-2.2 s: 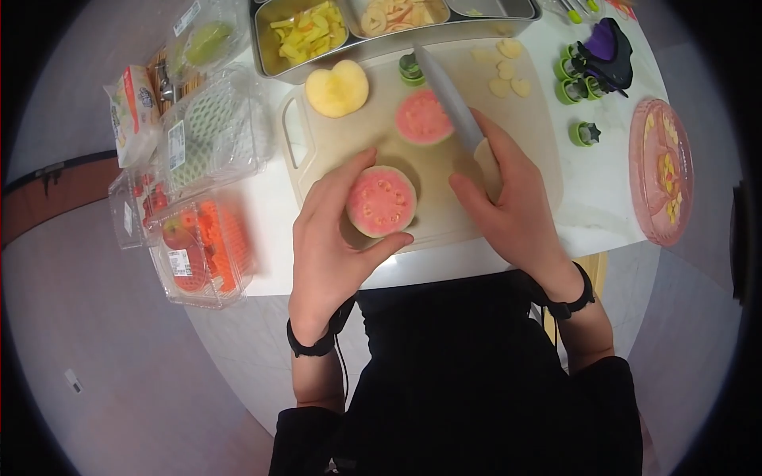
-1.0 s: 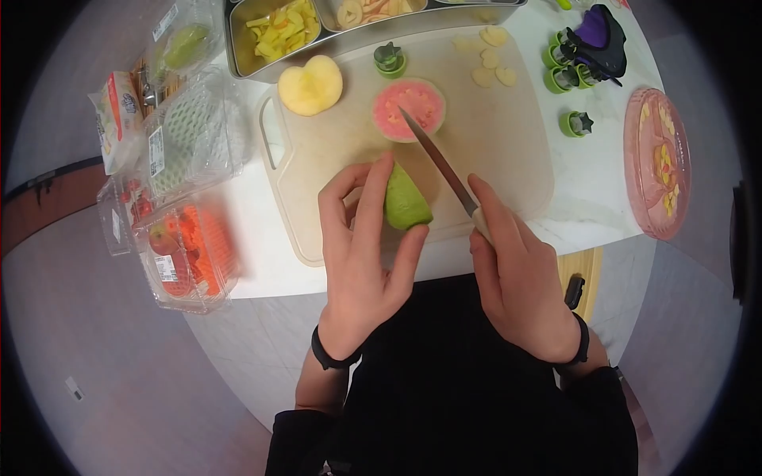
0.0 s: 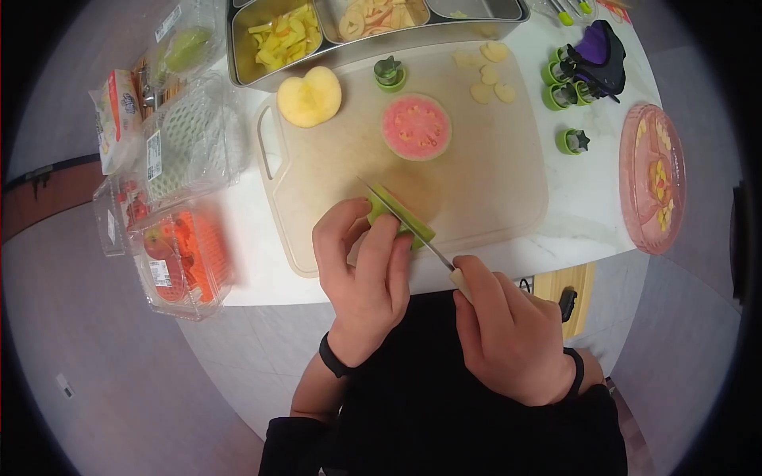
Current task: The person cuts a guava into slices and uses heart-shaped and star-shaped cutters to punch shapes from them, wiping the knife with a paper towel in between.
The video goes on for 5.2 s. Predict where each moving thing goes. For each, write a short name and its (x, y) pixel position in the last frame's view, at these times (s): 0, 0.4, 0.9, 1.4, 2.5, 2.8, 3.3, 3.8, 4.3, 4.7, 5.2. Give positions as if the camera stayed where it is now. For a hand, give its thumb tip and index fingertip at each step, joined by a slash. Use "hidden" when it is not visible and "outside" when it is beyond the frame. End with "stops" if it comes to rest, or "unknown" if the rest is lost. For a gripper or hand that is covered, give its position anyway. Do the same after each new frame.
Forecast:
kitchen knife with cream handle: (436, 252) (438, 253) (436, 250) (436, 253) (416, 238) (429, 246) (423, 245) (407, 237) (412, 233) (422, 239) (401, 217)
pink guava half with green skin: (398, 221) (398, 222) (400, 220) (400, 219) (393, 218) (392, 218) (392, 218) (387, 213) (384, 208) stops
left hand: (395, 237)/(392, 211) (400, 236)/(396, 214) (401, 235)/(398, 213) (399, 236)/(397, 213) (388, 236)/(389, 213) (389, 233)/(386, 211) (381, 231)/(380, 212) (385, 234)/(362, 203) (389, 226)/(358, 193) (387, 220)/(354, 188) (393, 224)/(352, 184)
right hand: (464, 297)/(465, 260) (469, 302)/(470, 263) (471, 301)/(473, 262) (469, 304)/(474, 265) (449, 282)/(457, 258) (463, 288)/(462, 271) (450, 287)/(459, 269) (441, 272)/(443, 254) (450, 267)/(449, 261) (453, 272)/(455, 268) (437, 253)/(442, 252)

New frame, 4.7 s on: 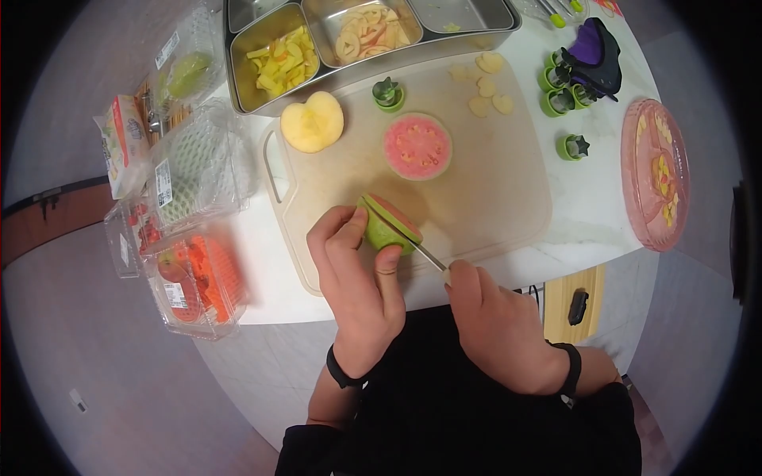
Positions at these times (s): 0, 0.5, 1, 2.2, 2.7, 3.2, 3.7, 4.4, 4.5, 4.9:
kitchen knife with cream handle: (429, 256) (406, 235) (424, 253) (411, 247) (432, 272) (419, 257) (425, 265) (435, 265) (429, 259) (437, 265)
pink guava half with green skin: (388, 227) (388, 229) (408, 248) (386, 237) (397, 246) (386, 242) (401, 257) (402, 249) (400, 246) (381, 239)
left hand: (393, 241)/(360, 211) (399, 244)/(358, 207) (424, 263)/(373, 225) (398, 250)/(350, 212) (413, 259)/(365, 223) (390, 252)/(352, 219) (423, 277)/(372, 228) (413, 265)/(367, 223) (406, 261)/(364, 219) (371, 240)/(353, 202)
right hand: (460, 286)/(462, 282) (444, 268)/(448, 267) (451, 295)/(467, 293) (444, 276)/(448, 275) (462, 305)/(473, 306) (448, 286)/(450, 284) (457, 296)/(460, 292) (465, 295)/(468, 293) (462, 290)/(463, 285) (463, 295)/(471, 293)

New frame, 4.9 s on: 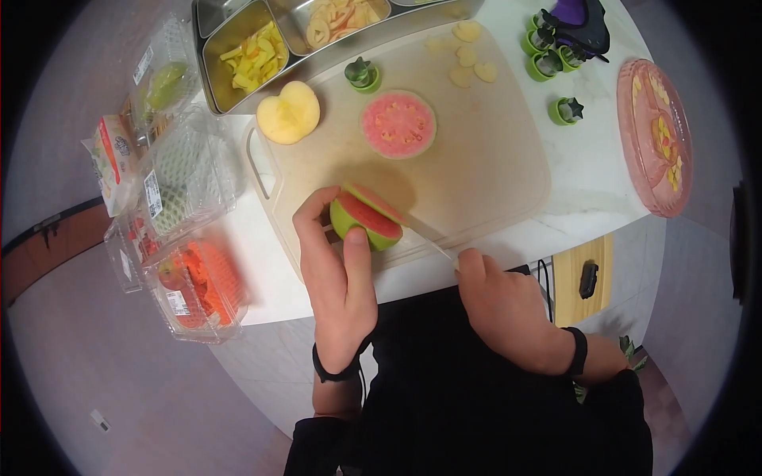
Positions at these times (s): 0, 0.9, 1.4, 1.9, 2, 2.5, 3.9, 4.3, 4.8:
kitchen knife with cream handle: (436, 246) (506, 170) (483, 152) stops
pink guava half with green skin: (364, 224) (300, 206) (313, 209) (321, 207) stops
thin round guava slice: (375, 202) (386, 178) (386, 178) (391, 185) (391, 189) (416, 213) stops
heart-shaped cutter with green grip: (567, 58) (567, 58) (567, 58) (567, 58) (567, 58) (547, 64) (396, 207) (381, 209) (376, 210)
left hand: (357, 227)/(336, 189) (318, 230)/(268, 186) (347, 226)/(281, 172) (362, 194)/(343, 150) (363, 199)/(349, 164) (397, 227)/(385, 200) (399, 251)/(385, 222) (398, 249)/(382, 223) (396, 245)/(381, 225)
right hand: (465, 276)/(473, 273) (531, 211)/(535, 176) (515, 185)/(519, 153) (545, 79)/(539, 44) (541, 78)/(536, 49) (548, 71)/(551, 48) (431, 226)/(423, 183) (411, 229)/(405, 189) (407, 230)/(397, 189)

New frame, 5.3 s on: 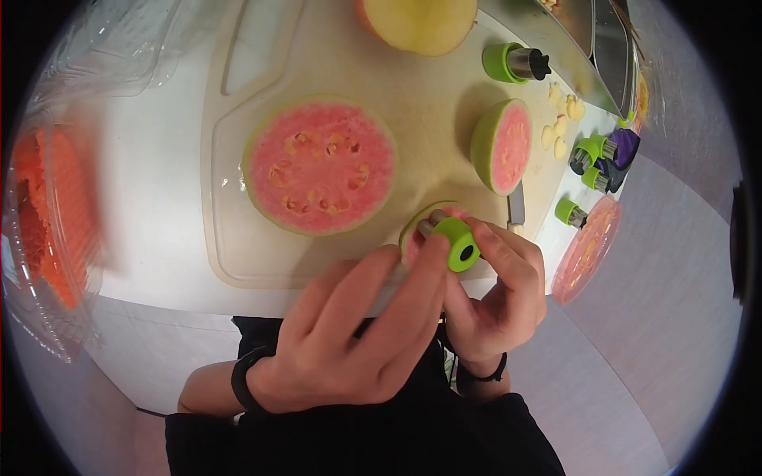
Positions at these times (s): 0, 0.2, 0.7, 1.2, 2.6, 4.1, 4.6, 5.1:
heart-shaped cutter with green grip: (451, 240) (451, 240) (443, 233) (440, 230) (454, 266) (563, 282) (595, 299) (583, 306)
left hand: (407, 282)/(416, 267) (437, 300)/(438, 283) (445, 311)/(452, 273) (448, 301)/(448, 269) (422, 323)/(419, 305) (404, 277)/(424, 231) (480, 306)/(518, 273) (482, 301)/(511, 274)
right hand: (430, 254)/(476, 224) (437, 253)/(475, 226) (446, 246)/(474, 224) (452, 243)/(473, 225) (433, 246)/(470, 224) (487, 267)/(542, 231) (548, 280)/(526, 219) (533, 300)/(528, 234)

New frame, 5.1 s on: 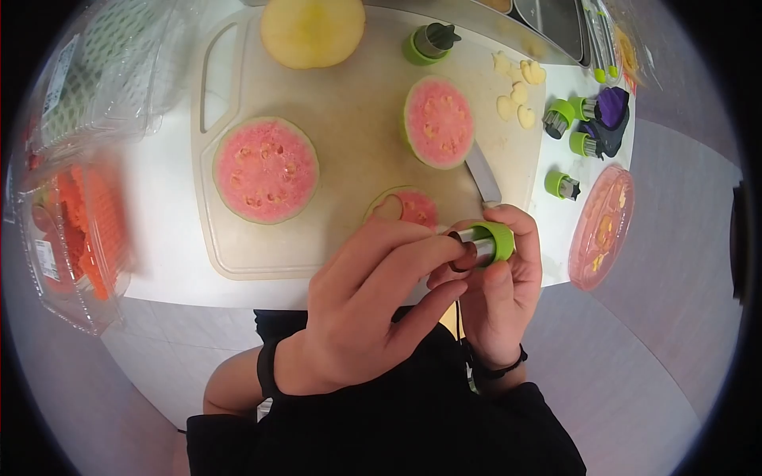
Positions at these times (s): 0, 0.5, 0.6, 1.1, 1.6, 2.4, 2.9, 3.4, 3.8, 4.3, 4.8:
heart-shaped cutter with green grip: (483, 245) (589, 395) (461, 279) (553, 365) (433, 283) (494, 265) (497, 261) (510, 245) (479, 234) (444, 224) (442, 230)
left hand: (443, 278)/(454, 242) (381, 215)/(464, 197) (380, 207)/(475, 200) (375, 210)/(474, 204) (380, 213)/(465, 209) (420, 276)/(433, 216) (406, 298)/(424, 226) (407, 327)/(423, 253) (362, 264)/(383, 225) (372, 269)/(388, 221) (379, 259)/(392, 224)
right hand: (495, 270)/(489, 204) (489, 364)/(585, 345) (444, 316)/(517, 293) (431, 339)/(499, 305) (431, 330)/(478, 295) (451, 281)/(520, 240) (450, 284)/(521, 235) (513, 269)/(527, 201) (487, 251)/(489, 188) (423, 239)/(458, 199) (409, 244)/(455, 201)

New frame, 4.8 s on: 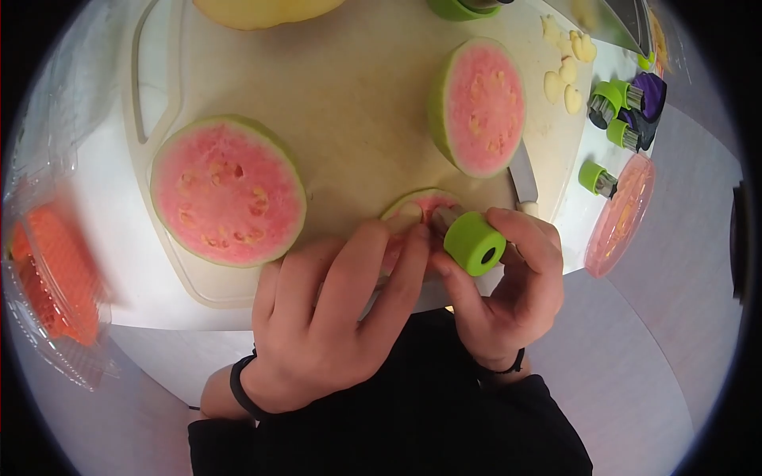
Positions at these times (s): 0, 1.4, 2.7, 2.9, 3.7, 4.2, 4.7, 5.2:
heart-shaped cutter with green grip: (469, 239) (445, 248) (451, 237) (450, 235) (452, 223) (480, 247) (518, 248) (455, 263)
left hand: (389, 266)/(407, 232) (457, 296)/(479, 295) (385, 294)/(404, 265) (379, 295)/(396, 264) (393, 285)/(407, 266) (394, 282)/(411, 258) (390, 282)/(406, 265) (363, 277)/(366, 275)
right hand: (427, 253)/(491, 209) (456, 283)/(507, 244) (447, 257)/(470, 244) (445, 258)/(468, 240) (439, 255)/(472, 233) (471, 272)/(518, 252) (515, 285)/(557, 215) (453, 289)/(472, 264)

